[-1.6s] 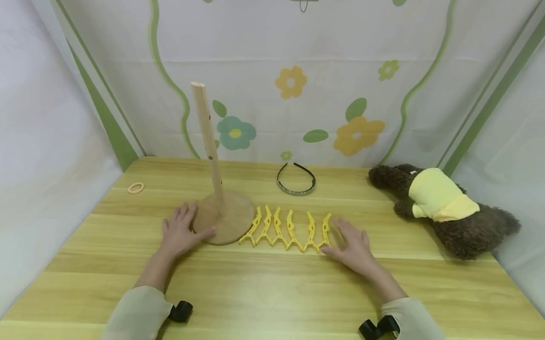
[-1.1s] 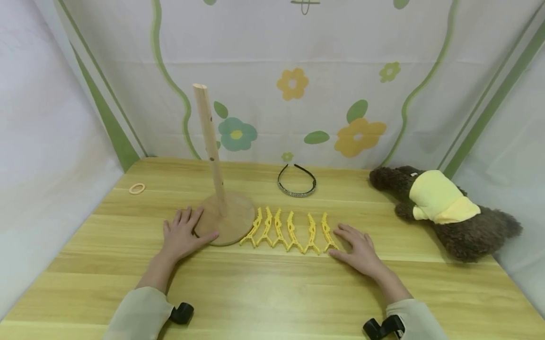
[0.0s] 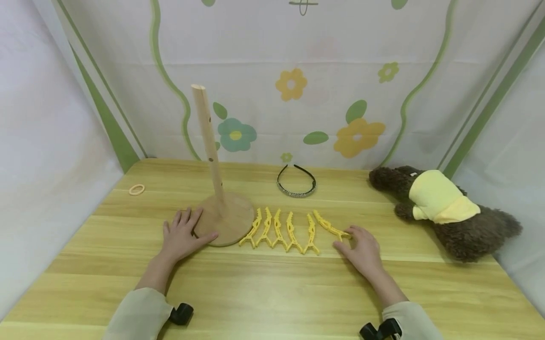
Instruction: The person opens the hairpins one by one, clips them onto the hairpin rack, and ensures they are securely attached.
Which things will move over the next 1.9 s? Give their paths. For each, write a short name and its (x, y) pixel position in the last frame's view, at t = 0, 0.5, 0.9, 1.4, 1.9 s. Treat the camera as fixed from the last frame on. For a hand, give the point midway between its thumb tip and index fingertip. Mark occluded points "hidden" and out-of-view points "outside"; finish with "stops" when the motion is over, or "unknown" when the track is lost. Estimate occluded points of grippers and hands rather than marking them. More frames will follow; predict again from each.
yellow hair clip: (329, 226) (336, 226) (339, 225) (317, 213) (269, 205)
right hand: (340, 239) (354, 234) (356, 231) (336, 217) (288, 205)

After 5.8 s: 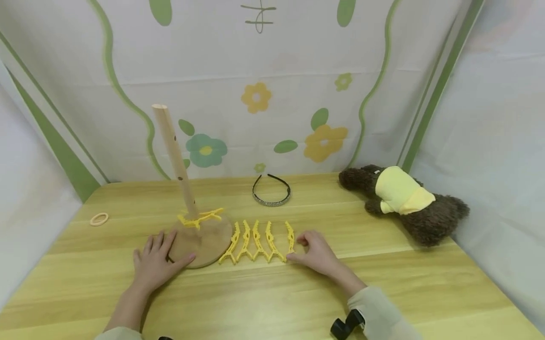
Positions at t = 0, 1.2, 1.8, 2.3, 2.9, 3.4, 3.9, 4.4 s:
yellow hair clip: (290, 239) (291, 236) (293, 234) (304, 228) (294, 209) (255, 200) (214, 202) (199, 204)
right hand: (292, 252) (302, 251) (306, 244) (319, 231) (309, 215) (269, 206) (231, 205) (212, 207)

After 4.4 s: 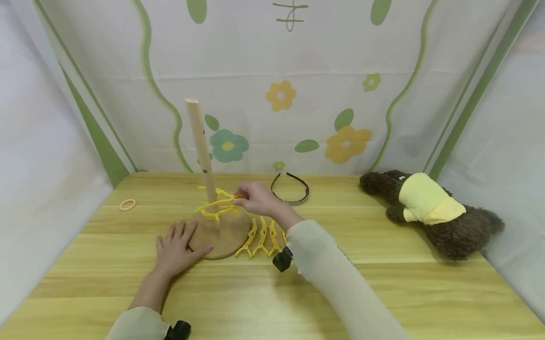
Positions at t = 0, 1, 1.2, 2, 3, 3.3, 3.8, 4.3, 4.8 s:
yellow hair clip: (284, 236) (284, 236) (284, 236) (284, 236) (286, 236) (289, 235) (293, 234) (295, 231) (300, 230)
right hand: (232, 202) (228, 203) (237, 195) (290, 218) (292, 251) (299, 247) (301, 244) (304, 245) (315, 238)

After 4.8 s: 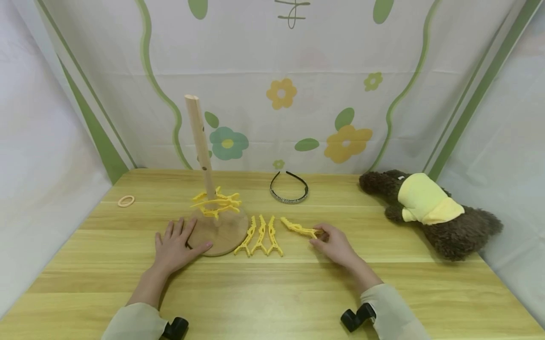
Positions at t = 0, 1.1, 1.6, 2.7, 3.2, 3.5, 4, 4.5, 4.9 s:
yellow hair clip: (299, 229) (284, 192) (242, 185) (210, 187) (212, 187) stops
right hand: (313, 237) (303, 190) (262, 182) (226, 183) (226, 184) (226, 183) (261, 185) (278, 218) (281, 232)

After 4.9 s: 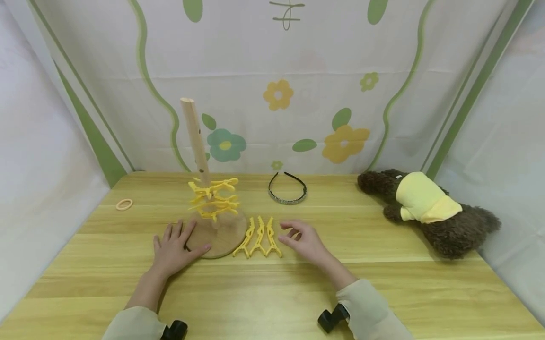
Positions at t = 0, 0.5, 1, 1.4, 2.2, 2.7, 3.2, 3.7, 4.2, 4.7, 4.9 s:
yellow hair clip: (271, 235) (271, 235) (272, 233) (274, 233) (279, 229) (286, 221) (292, 205) (282, 183) (237, 175) (208, 174) (203, 173)
right hand: (279, 233) (274, 249) (281, 246) (281, 244) (291, 240) (298, 229) (309, 209) (302, 185) (257, 176) (227, 174) (222, 171)

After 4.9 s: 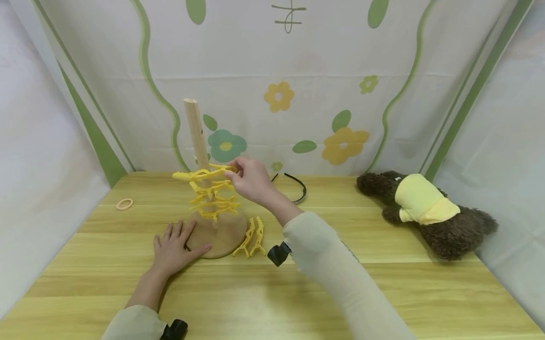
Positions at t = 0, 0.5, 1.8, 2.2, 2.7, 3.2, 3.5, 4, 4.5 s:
yellow hair clip: (259, 235) (259, 235) (259, 235) (259, 235) (259, 235) (259, 235) (261, 234) (268, 230) (269, 227)
right hand: (224, 171) (223, 169) (251, 172) (262, 207) (260, 236) (259, 247) (265, 246) (277, 237) (274, 242)

